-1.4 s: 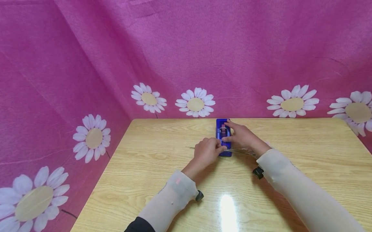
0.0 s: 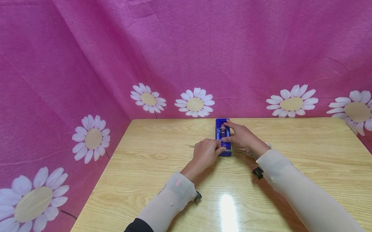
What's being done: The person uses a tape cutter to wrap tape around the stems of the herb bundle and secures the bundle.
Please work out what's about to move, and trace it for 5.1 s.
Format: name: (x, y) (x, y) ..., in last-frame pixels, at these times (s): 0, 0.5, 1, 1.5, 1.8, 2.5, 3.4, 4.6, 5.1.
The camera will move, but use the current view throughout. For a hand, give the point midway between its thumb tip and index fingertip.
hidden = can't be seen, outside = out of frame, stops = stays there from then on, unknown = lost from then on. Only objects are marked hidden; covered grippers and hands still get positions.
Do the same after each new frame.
pink and green herb bundle: (232, 150) (231, 155) (231, 153) (231, 152) (231, 152) (231, 154) (228, 158) (200, 160) (188, 153)
left hand: (223, 149) (223, 152) (223, 150) (223, 149) (224, 148) (222, 152) (218, 155) (186, 161) (174, 157)

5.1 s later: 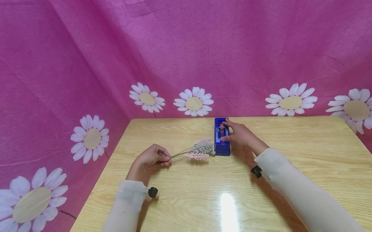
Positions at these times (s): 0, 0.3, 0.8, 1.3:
pink and green herb bundle: (187, 152) (186, 147) (189, 143) (189, 141)
left hand: (173, 157) (177, 153) (187, 149) (190, 147)

